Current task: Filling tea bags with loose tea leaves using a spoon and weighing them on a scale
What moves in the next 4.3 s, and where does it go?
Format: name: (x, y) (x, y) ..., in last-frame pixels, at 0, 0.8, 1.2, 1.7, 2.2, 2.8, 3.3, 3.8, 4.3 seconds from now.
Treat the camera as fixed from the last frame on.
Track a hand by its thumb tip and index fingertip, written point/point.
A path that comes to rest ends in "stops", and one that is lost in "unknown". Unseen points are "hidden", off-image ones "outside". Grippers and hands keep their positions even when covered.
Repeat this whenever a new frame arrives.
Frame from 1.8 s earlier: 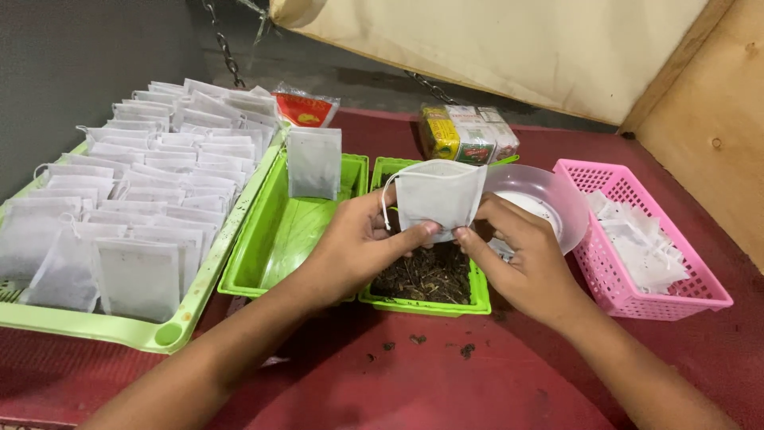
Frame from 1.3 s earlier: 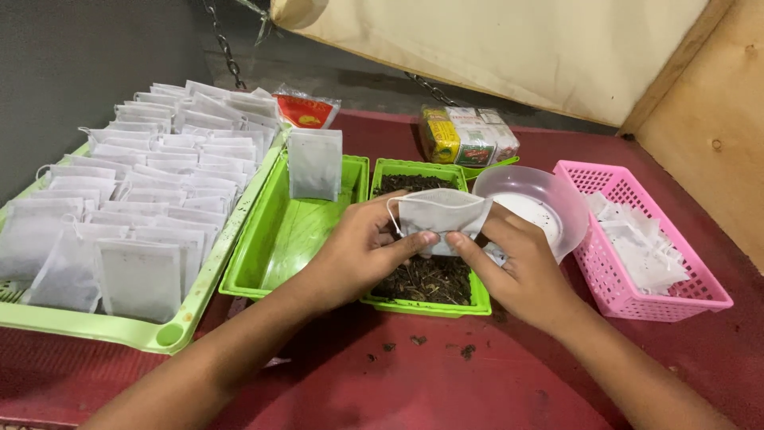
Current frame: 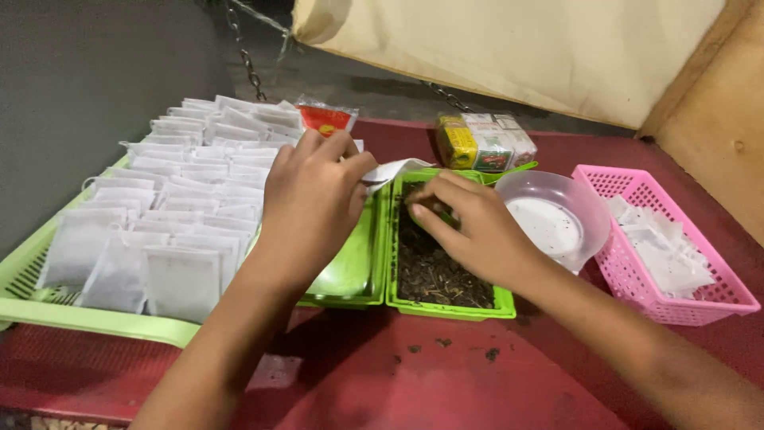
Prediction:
white drawstring tea bag: (389, 174) (332, 181) (330, 183) (339, 179) stops
white drawstring tea bag: hidden hidden hidden hidden hidden hidden (653, 180) (472, 217) (453, 220)
left hand: (358, 188)/(365, 179) (313, 190)/(281, 161) (342, 231)/(329, 229) (349, 237)/(326, 220) (503, 220)/(477, 208) (656, 214)/(646, 201) (642, 160)/(633, 156) (471, 213)/(454, 211) (431, 227)/(425, 240)
right hand: (412, 208)/(416, 203) (352, 172)/(350, 168) (351, 175)/(352, 158) (501, 141)/(497, 127) (680, 226)/(679, 230) (673, 235)/(673, 232) (709, 179)/(718, 150) (599, 217)/(595, 201) (500, 247)/(481, 226)

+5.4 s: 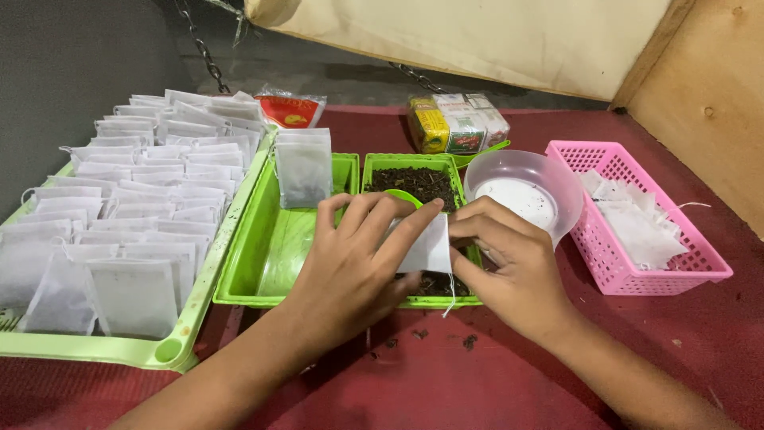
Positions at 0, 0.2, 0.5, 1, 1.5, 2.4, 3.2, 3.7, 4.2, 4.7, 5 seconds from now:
white drawstring tea bag: (423, 244) (426, 247) (428, 246) (405, 226) (382, 206) (380, 208) (382, 232) (377, 221) (382, 225) (378, 221) (374, 219)
green plastic spoon: (408, 199) (408, 199) (408, 199) (408, 199) (435, 200) (445, 192) (451, 168) (454, 206) (454, 224) (447, 222) (444, 222)
left hand: (414, 268)/(437, 205) (420, 271)/(438, 207) (421, 262)/(430, 221) (398, 255)/(413, 194) (377, 231)/(387, 165) (385, 217)/(388, 174) (421, 271)/(396, 184) (384, 249)/(385, 180) (384, 257)/(394, 179) (381, 249)/(378, 178) (382, 246)/(374, 174)
right hand: (438, 244)/(441, 241) (435, 254)/(435, 238) (439, 238)/(441, 231) (471, 203)/(471, 181) (470, 202)/(484, 202) (472, 197)/(488, 217) (480, 192)/(500, 212) (467, 209)/(484, 215) (473, 220)/(486, 225) (465, 213)/(476, 220) (465, 209)/(474, 216)

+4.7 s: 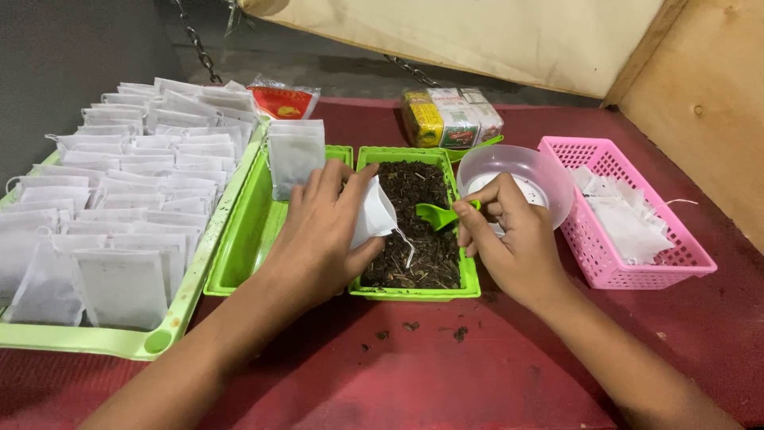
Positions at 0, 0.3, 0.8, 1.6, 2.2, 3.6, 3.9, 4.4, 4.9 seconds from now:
white drawstring tea bag: (374, 214) (370, 212) (367, 210) (375, 219) (375, 219) (377, 222) (373, 230) (376, 236) (376, 238)
green plastic spoon: (443, 215) (440, 214) (447, 201) (451, 198) (449, 194) (450, 205) (438, 217) (426, 222) (413, 231)
left hand: (377, 242)/(374, 170) (378, 239)/(370, 167) (374, 233)/(367, 168) (380, 243)/(379, 182) (380, 242)/(375, 182) (379, 246)/(381, 184) (383, 253)/(384, 187) (380, 264)/(390, 198) (378, 264)/(392, 211)
right hand: (461, 206)/(472, 213) (461, 202)/(469, 209) (481, 184)/(488, 197) (519, 158)/(515, 177) (496, 172)/(504, 185) (507, 170)/(515, 190) (492, 177)/(502, 197) (475, 194)/(477, 200) (431, 247)/(436, 234)

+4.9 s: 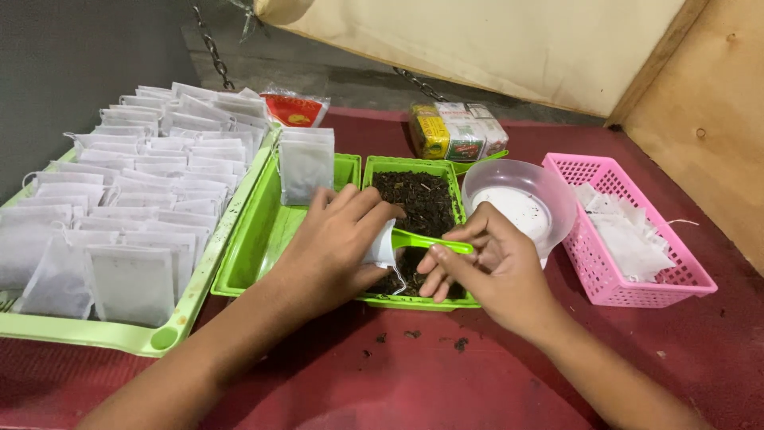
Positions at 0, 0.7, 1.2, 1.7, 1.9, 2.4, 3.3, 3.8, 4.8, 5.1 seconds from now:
white drawstring tea bag: (381, 246) (362, 220) (342, 231) (387, 227) (400, 225) (428, 205) (426, 204) (431, 202) (426, 221) (422, 223)
green plastic spoon: (418, 240) (451, 176) (428, 223) (441, 237) stops
left hand: (381, 271)/(397, 220) (397, 238)/(397, 203) (356, 216)/(407, 212) (394, 219)/(413, 200) (404, 222)/(416, 196) (413, 248)/(416, 228) (407, 241)/(413, 230) (412, 241)/(405, 236) (417, 249)/(417, 228) (416, 254)/(419, 223)
right hand: (434, 256)/(440, 244) (488, 211)/(510, 222) (466, 226)/(479, 228) (423, 265)/(423, 232) (425, 254)/(428, 253) (437, 237)/(431, 227) (439, 231)/(435, 236) (435, 231)/(433, 225) (425, 251)/(425, 245) (425, 250)/(429, 251)

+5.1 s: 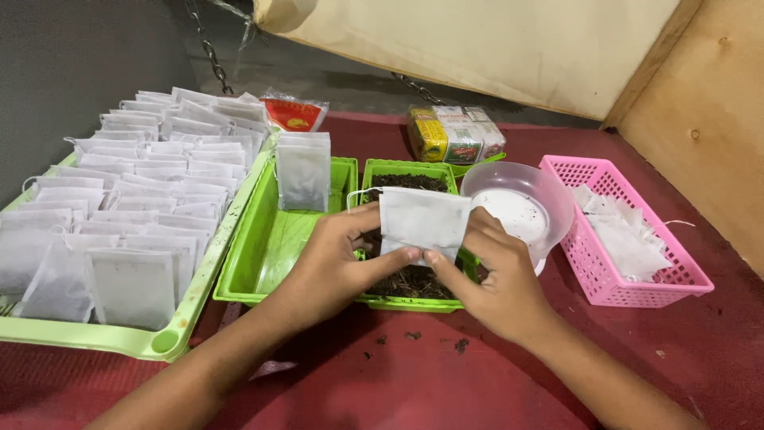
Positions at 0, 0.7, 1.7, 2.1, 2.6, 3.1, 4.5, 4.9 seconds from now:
white drawstring tea bag: (423, 225) (423, 235) (426, 234) (427, 231) (427, 230) (432, 235) (369, 187) (317, 189)
left hand: (417, 256)/(420, 225) (416, 257)/(418, 238) (424, 254)/(416, 247) (420, 253)/(409, 247) (420, 252)/(410, 245) (421, 256)/(404, 256) (366, 200)/(337, 213) (290, 199)/(289, 192)
right hand: (426, 252)/(430, 253) (432, 252)/(428, 243) (437, 248)/(429, 238) (430, 250)/(425, 230) (435, 248)/(420, 227) (438, 256)/(427, 229) (457, 230)/(447, 211) (461, 231)/(451, 218)

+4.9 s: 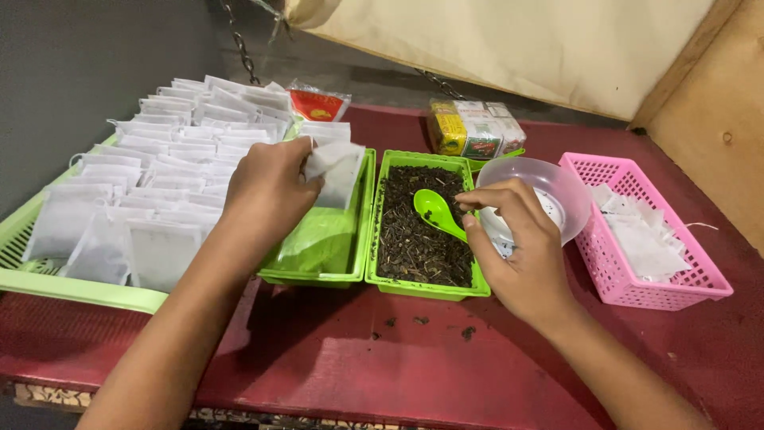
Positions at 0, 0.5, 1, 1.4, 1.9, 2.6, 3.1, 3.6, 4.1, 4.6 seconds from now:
white drawstring tea bag: (334, 173) (317, 170) (326, 163) (536, 183) (530, 188) (527, 189) (528, 196) stops
left hand: (308, 182)/(307, 175) (304, 168)/(308, 150) (315, 153)/(314, 138) (522, 167)/(527, 153) (504, 199)/(527, 159) (510, 207)/(513, 202) (512, 202)/(523, 176) (510, 204)/(509, 195) stops
right hand: (469, 216)/(460, 203) (468, 218)/(458, 213) (515, 192)/(509, 188) (543, 184)/(579, 119) (545, 212)/(554, 156) (543, 205)/(528, 213) (559, 200)/(554, 190) (547, 205)/(543, 194) stops

